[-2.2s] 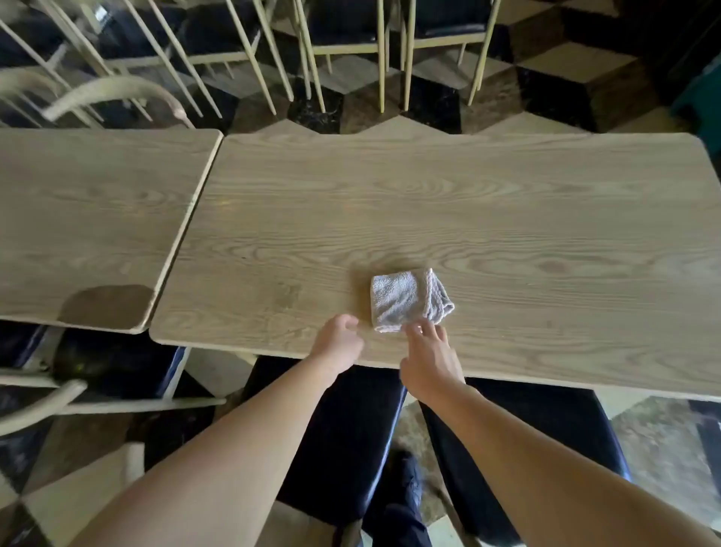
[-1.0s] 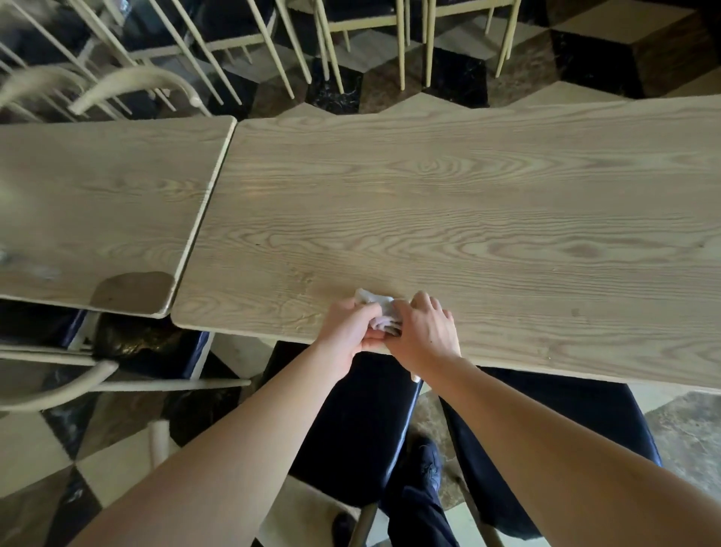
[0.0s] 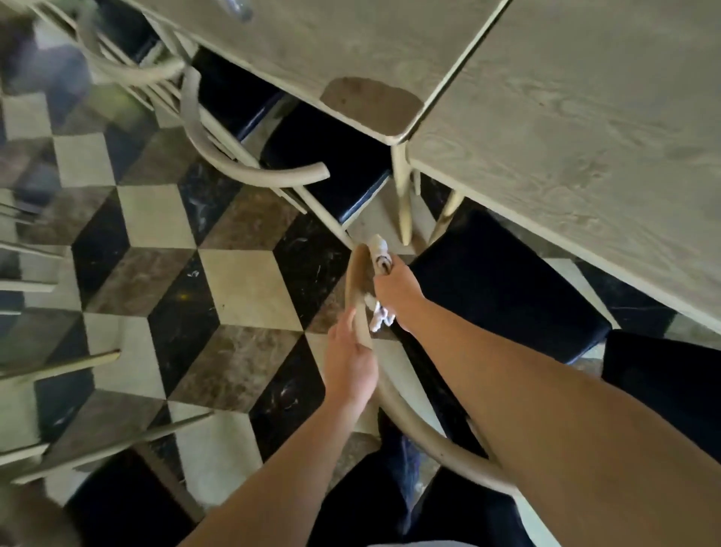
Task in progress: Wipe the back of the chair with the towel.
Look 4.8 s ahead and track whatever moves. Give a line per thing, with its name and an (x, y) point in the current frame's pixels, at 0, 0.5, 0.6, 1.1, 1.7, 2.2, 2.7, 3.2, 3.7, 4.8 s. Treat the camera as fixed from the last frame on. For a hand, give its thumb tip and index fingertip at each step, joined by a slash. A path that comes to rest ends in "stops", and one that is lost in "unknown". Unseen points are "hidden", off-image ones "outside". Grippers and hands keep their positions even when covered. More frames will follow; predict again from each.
small pale towel: (381, 276) (364, 295) (366, 311) (409, 422) (562, 504) (536, 502) (381, 397) (343, 292) (338, 322) (524, 465)
left hand: (362, 331)/(359, 305) (346, 348)/(354, 330) (351, 357)/(359, 335) (389, 410)/(381, 384) (426, 447)/(411, 418) (385, 441)/(379, 419) (337, 385)/(359, 387) (306, 360)/(331, 349) (287, 390)/(318, 383) (361, 416)/(368, 404)
right hand: (381, 280)/(376, 256) (363, 295)/(358, 279) (364, 310)/(356, 297) (402, 438)/(389, 398) (590, 506)/(534, 480) outside/(474, 507) (389, 433)/(359, 408) (335, 293)/(339, 287) (340, 362)/(348, 358) (572, 509)/(558, 508)

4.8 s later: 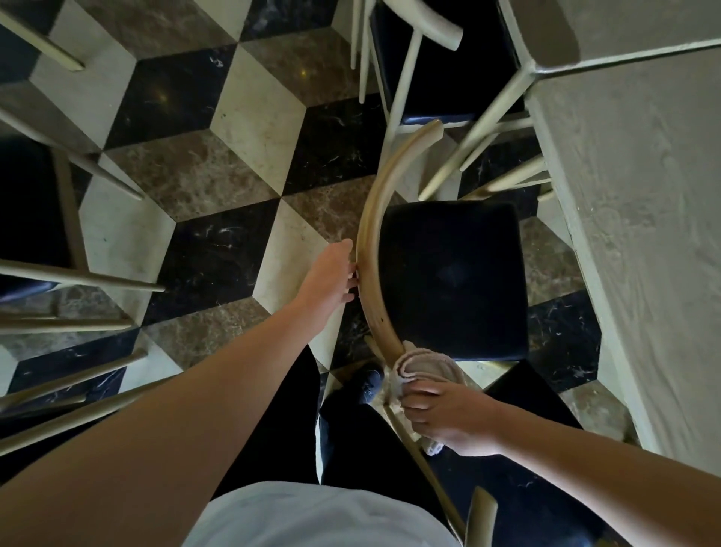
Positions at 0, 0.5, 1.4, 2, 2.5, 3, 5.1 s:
small pale towel: (426, 381) (366, 279) (449, 181) (417, 176) (396, 193) (426, 178) hidden
left hand: (350, 244)/(354, 247) (307, 223)/(327, 241) (416, 100)/(425, 90) (447, 146)/(457, 144) (426, 158)/(441, 154) (439, 155)/(446, 149) (425, 349)/(442, 319)
right hand: (438, 428)/(426, 423) (368, 323)/(358, 311) (461, 168)/(457, 168) (414, 164)/(392, 164) (407, 178)/(393, 179) (400, 160)/(402, 158) unknown

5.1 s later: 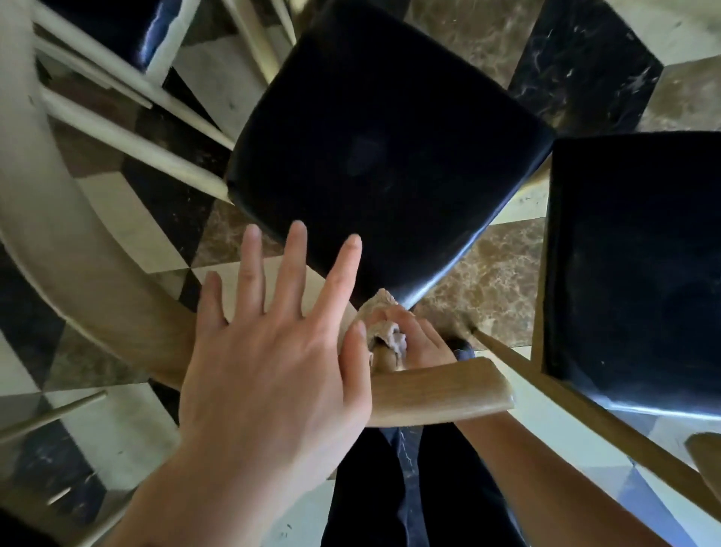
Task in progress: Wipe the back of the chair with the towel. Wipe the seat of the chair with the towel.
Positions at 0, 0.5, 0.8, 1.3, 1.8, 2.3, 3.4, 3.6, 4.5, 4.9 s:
small pale towel: hidden (384, 319) (385, 352) (407, 202) (362, 111) (357, 84) (376, 35) (321, 64) (302, 122) (494, 111)
left hand: (355, 325)/(345, 241) (359, 327)/(344, 242) (363, 330)/(345, 259) (365, 361)/(351, 345) (289, 72)/(279, 41) (344, 27)/(358, 41) outside outside (307, 17)/(323, 12) (289, 111)/(334, 59)

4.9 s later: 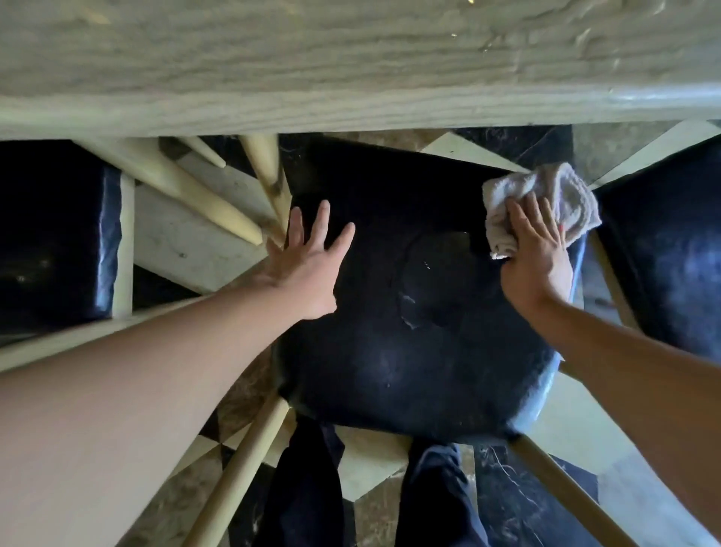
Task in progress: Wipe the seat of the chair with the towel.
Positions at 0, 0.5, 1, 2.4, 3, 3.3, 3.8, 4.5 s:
small pale towel: (540, 209) (536, 225) (358, 353) (411, 200) (390, 403) (456, 404) (540, 238) (379, 372)
left hand: (325, 297)/(346, 222) (332, 331)/(353, 225) (304, 299)/(339, 216) (310, 195)/(324, 189) (336, 264)/(337, 219) (335, 265)/(336, 218) (308, 243)/(316, 197) (349, 270)/(329, 211)
right hand: (519, 256)/(519, 201) (489, 251)/(517, 201) (365, 406)/(334, 371) (375, 236)/(388, 182) (427, 446)/(383, 425) (502, 424)/(451, 425) (512, 295)/(516, 229) (402, 427)/(363, 392)

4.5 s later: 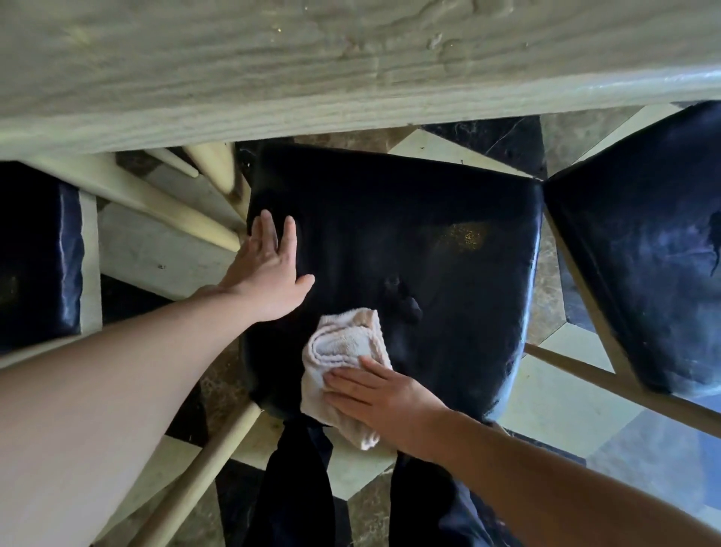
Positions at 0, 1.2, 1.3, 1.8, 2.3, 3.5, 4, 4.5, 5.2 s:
small pale towel: (346, 370) (318, 359) (353, 361) (518, 256) (368, 383) (434, 178) (448, 384) (368, 386) outside
left hand: (309, 271)/(285, 215) (293, 239)/(290, 215) (295, 244)/(289, 215) (258, 266)/(280, 208) (275, 262)/(281, 210) (280, 201)/(290, 207) (284, 237)/(289, 259) (247, 350)/(326, 291) outside
right hand: (371, 422)/(330, 391) (347, 403)/(306, 383) (389, 391)/(345, 384) (500, 309)/(507, 249) (332, 427)/(351, 364) (457, 219)/(433, 175) (405, 423)/(451, 376) (341, 406)/(352, 374) outside

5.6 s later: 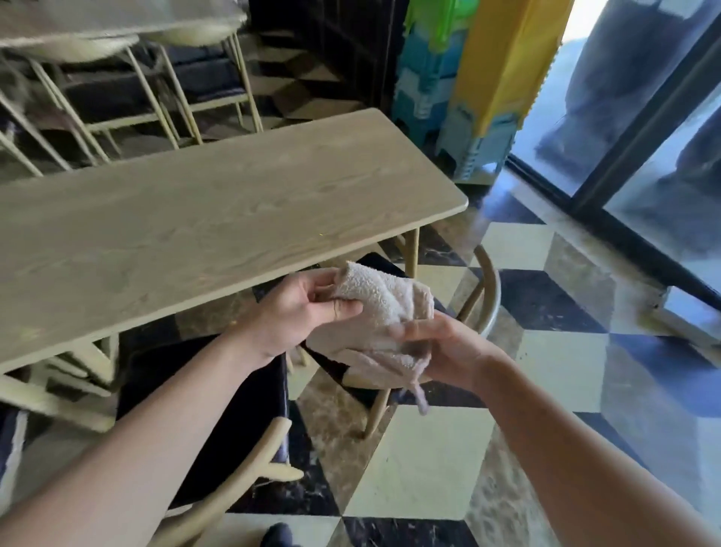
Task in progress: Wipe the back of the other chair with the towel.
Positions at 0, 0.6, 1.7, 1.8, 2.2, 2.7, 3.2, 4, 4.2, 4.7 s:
small pale towel: (374, 325) (454, 297) (447, 341) (475, 326) (491, 249) (501, 281) (379, 383) (500, 287) (492, 253) (485, 321)
left hand: (365, 305)/(368, 287) (334, 341)/(343, 347) (456, 371)/(447, 365) (469, 357)/(459, 359) (467, 336)/(458, 348) (466, 354)/(462, 356) (444, 435)/(434, 423) (474, 364)/(465, 363) (471, 324)/(464, 328) (474, 374)/(468, 371)
right hand: (383, 330)/(364, 306) (456, 298)/(443, 294) (470, 344)/(449, 355) (496, 322)/(469, 335) (494, 241)/(498, 256) (525, 291)/(487, 288) (410, 382)/(373, 394) (527, 274)/(512, 296) (514, 234)/(498, 258) (519, 303)/(513, 315)

